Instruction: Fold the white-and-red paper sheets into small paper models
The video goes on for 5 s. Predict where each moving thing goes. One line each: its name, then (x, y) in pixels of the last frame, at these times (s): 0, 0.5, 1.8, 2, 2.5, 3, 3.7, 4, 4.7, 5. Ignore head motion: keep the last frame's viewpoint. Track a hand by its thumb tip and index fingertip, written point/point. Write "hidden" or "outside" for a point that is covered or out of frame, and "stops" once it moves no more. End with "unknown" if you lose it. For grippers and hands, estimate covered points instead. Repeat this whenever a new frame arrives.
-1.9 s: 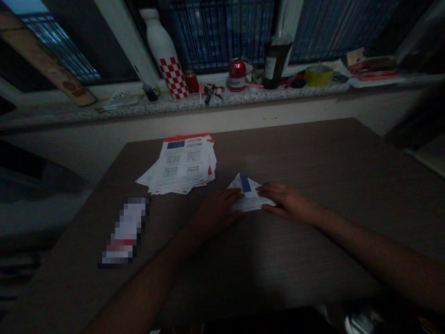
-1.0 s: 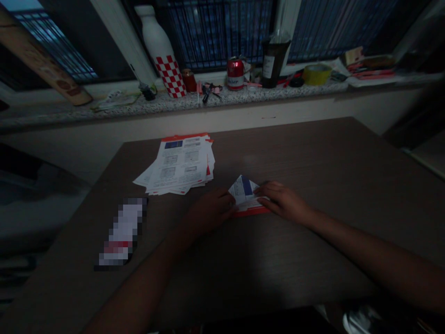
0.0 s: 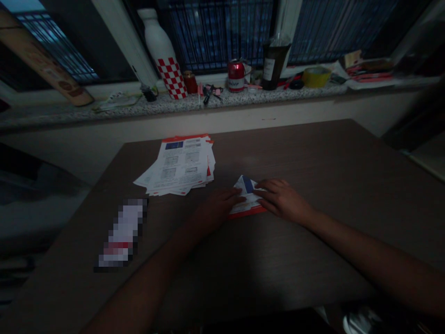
left hand: (231, 205)/(245, 200) (245, 220)/(250, 203) (249, 223)/(250, 202) (249, 223)/(250, 201) (249, 223)/(249, 201) (250, 214)/(250, 196) (248, 214)/(251, 202) (247, 214)/(252, 209) (244, 222)/(255, 212) (245, 224)/(252, 204)

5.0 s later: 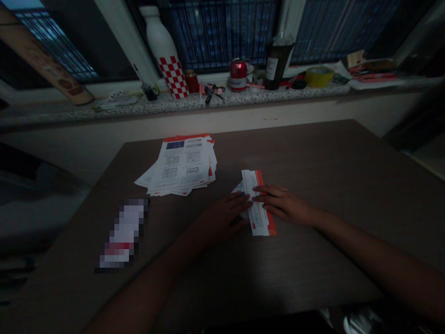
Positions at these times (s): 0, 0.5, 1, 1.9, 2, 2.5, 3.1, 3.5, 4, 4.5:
left hand: (246, 224)/(254, 205) (248, 217)/(253, 200) (252, 212)/(252, 200) stops
right hand: (266, 208)/(253, 202) (265, 208)/(252, 201) (264, 202)/(254, 197) (257, 195)/(257, 196) (257, 195)/(258, 196) (257, 192)/(257, 193) (255, 177)/(254, 178) (255, 172)/(254, 173) (254, 171)/(255, 172) (256, 187)/(256, 186)

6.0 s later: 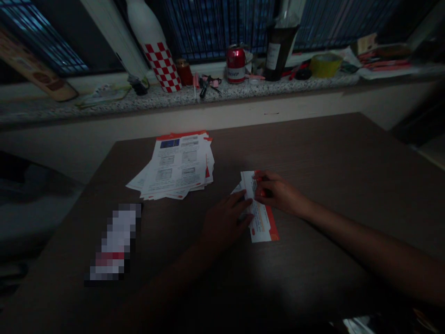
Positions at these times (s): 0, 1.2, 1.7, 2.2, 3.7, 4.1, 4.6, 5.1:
right hand: (257, 198)/(259, 198) (257, 197)/(258, 197) (257, 197)/(258, 197) (258, 201)/(259, 201) (260, 216)/(262, 216) (265, 231)/(266, 231) (270, 242)/(255, 225) (275, 245)/(256, 225)

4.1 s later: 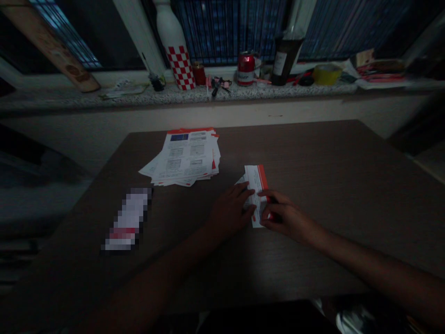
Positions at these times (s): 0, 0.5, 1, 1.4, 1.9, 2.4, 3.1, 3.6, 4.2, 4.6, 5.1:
folded white-and-red paper sheet: (255, 195) (256, 195) (255, 195) (255, 196) (250, 190) (250, 190) (250, 186) (250, 184) (252, 193) stops
left hand: (253, 207)/(255, 192) (256, 211)/(255, 192) (254, 212)/(254, 190) (246, 209)/(255, 194) (246, 212)/(248, 193) (241, 209)/(247, 195) (238, 201)/(244, 193) (227, 196)/(236, 189) (226, 187)/(222, 185) (226, 190)/(228, 172) (251, 225)/(262, 209)
right hand: (264, 222)/(265, 222) (268, 231)/(255, 214) (273, 234)/(257, 214) (269, 200)/(257, 190) (269, 201)/(260, 190) (269, 202)/(260, 191) (268, 202)/(262, 190) (280, 187)/(272, 183) (275, 183)/(276, 184) (272, 187)/(269, 180) (273, 189)/(265, 180)

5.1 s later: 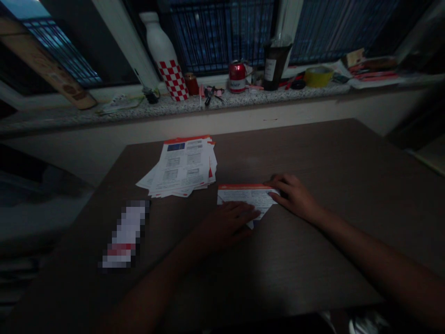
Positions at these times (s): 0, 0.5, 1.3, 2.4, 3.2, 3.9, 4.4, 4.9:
folded white-and-red paper sheet: (249, 200) (244, 193) (249, 196) (248, 193) (250, 196) (252, 204) (255, 207) (256, 208)
left hand: (251, 233)/(261, 215) (243, 214)/(245, 196) (244, 218)/(246, 202) (238, 202)/(243, 193) (245, 220)/(250, 205) (252, 228)/(257, 212) (256, 232)/(259, 208) (259, 223)/(260, 207)
right hand: (272, 194)/(263, 185) (266, 221)/(254, 211) (267, 210)/(258, 202) (266, 197)/(257, 194) (263, 200)/(255, 187) (264, 208)/(253, 203) (261, 199)/(250, 189) (256, 196)/(249, 183)

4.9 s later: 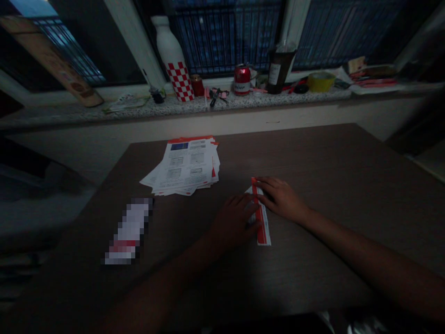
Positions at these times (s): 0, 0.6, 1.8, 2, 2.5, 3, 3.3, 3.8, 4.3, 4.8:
left hand: (260, 223)/(262, 208) (260, 224)/(261, 200) stops
right hand: (258, 197)/(251, 184) (258, 195)/(252, 184) (260, 194)/(252, 182) (259, 196)/(252, 182) (272, 227)/(259, 215) (271, 223)/(258, 216) (269, 196)/(265, 194) (264, 193)/(266, 194) (264, 191)/(265, 192) (262, 176)/(263, 177)

